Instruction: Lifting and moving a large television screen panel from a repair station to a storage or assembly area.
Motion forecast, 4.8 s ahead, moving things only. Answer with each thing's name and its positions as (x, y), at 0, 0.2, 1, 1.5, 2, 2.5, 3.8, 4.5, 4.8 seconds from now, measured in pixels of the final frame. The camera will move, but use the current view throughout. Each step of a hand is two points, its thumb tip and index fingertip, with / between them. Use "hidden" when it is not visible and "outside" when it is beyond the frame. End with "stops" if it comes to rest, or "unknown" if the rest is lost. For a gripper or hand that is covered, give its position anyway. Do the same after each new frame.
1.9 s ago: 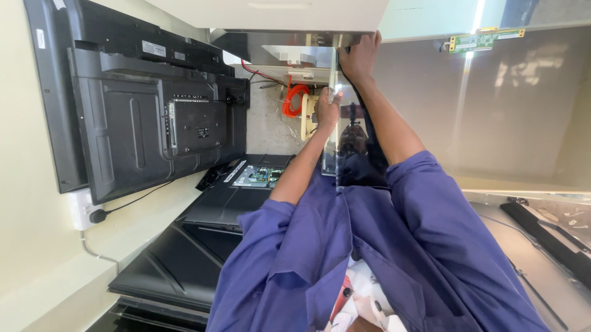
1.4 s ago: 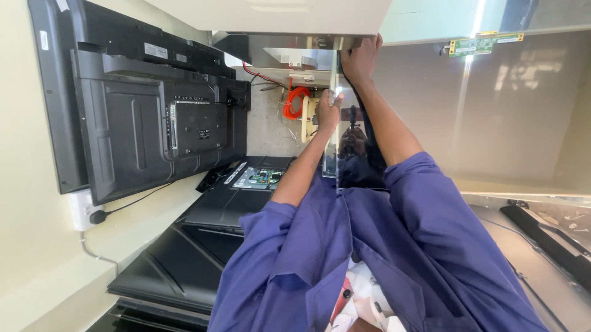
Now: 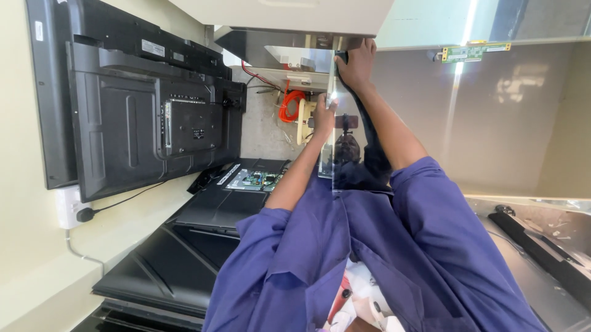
left hand: (336, 98)/(333, 100) (336, 100)/(333, 103) (336, 100)/(333, 99) (334, 101)/(332, 99) (336, 99)/(334, 96) (337, 97)/(334, 96) (327, 90)/(328, 88) (336, 98)/(328, 92) (335, 97)/(336, 99)
right hand: (335, 55)/(343, 35) (334, 54)/(344, 46) (339, 49)/(346, 38) (333, 53)/(345, 40) (311, 91)/(314, 64) (331, 68)/(338, 49) (330, 75)/(327, 56) (333, 63)/(338, 53) (335, 61)/(340, 52)

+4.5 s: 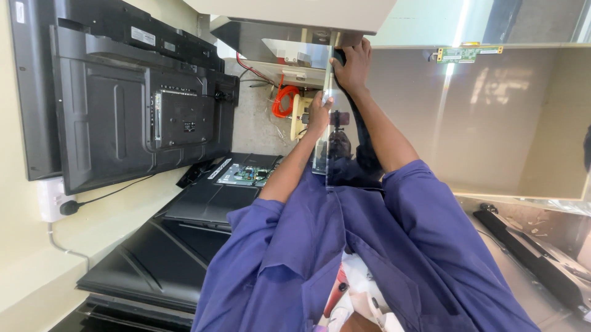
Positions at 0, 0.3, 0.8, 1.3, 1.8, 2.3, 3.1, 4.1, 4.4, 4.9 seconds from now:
left hand: (333, 95)/(325, 89) (333, 94)/(333, 96) (333, 94)/(329, 88) (334, 91)/(333, 96) (319, 88)/(322, 86) (283, 129)/(290, 131) (286, 153)/(292, 153) (295, 164)/(304, 166) (289, 156)/(292, 159) (320, 143)/(313, 134)
right hand: (331, 59)/(337, 50) (334, 58)/(339, 49) (336, 46)/(344, 47) (352, 30)/(351, 37) (313, 172)/(314, 149) (322, 197)/(308, 188) (406, 164)/(425, 148) (303, 177)/(321, 146) (318, 157)/(331, 135) (320, 155)/(327, 134)

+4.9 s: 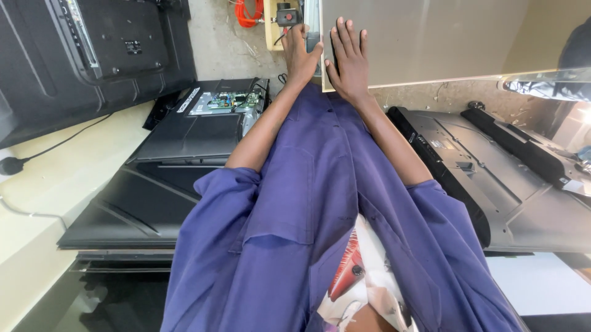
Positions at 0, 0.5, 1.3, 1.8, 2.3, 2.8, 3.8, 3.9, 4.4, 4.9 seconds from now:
left hand: (319, 44)/(308, 32) (319, 45)/(308, 34) (320, 51)/(308, 33) (321, 61)/(308, 28) (314, 44)/(306, 26) (258, 46)/(266, 53) (245, 23)/(267, 11) (249, 20)/(273, 9) (230, 21)/outside (172, 52)/(163, 52)
right hand: (325, 57)/(331, 26) (322, 58)/(329, 27) (325, 57)/(330, 27) (324, 57)/(331, 27) (406, 38)/(442, 14) (375, 34)/(399, 3) (321, 16)/outside (296, 40)/outside (242, 94)/(222, 59) (248, 82)/(227, 54)

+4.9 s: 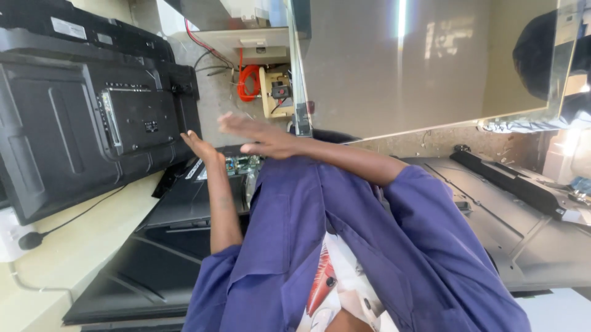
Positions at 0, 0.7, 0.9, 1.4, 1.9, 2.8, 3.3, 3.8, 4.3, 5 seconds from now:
left hand: (184, 127)/(176, 128) (210, 128)/(212, 127) (211, 142)/(212, 142) (244, 115)/(247, 111) (244, 124)/(245, 120) (285, 103)/(275, 93) (323, 111)/(316, 89) (328, 107)/(318, 84) (316, 106)/(306, 85) (366, 8)/outside
right hand: (247, 144)/(229, 124) (257, 146)/(235, 125) (324, 47)/(334, 17) (263, 102)/(255, 89) (262, 84)/(250, 61) (392, 119)/(413, 107) (320, 107)/(323, 78) (516, 35)/(537, 21) (448, 81)/(447, 54) outside

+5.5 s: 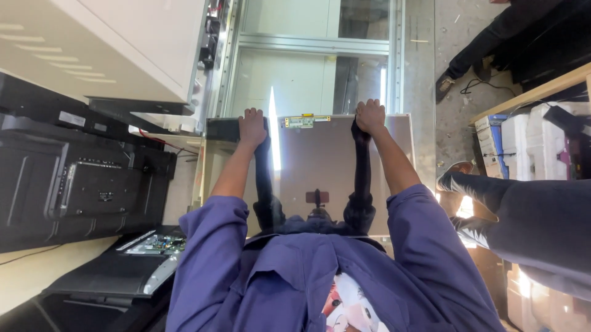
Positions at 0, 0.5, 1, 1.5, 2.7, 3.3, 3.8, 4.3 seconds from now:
large glossy TV screen panel with green circuit board: (309, 173) (309, 173) (311, 169) (316, 171) (341, 180) (354, 179) (361, 178) (339, 181)
left hand: (258, 126)/(260, 115) (260, 120)/(262, 112) (264, 113)/(261, 116) (270, 102)/(265, 107) (297, 97)/(290, 100) (318, 117)/(313, 102) unknown
right hand: (360, 112)/(363, 109) (361, 112)/(364, 112) (366, 117)/(367, 116) (384, 113)/(389, 112) (434, 119)/(443, 119) (471, 131)/(484, 129) (496, 148)/(504, 143) (425, 234)/(422, 227)

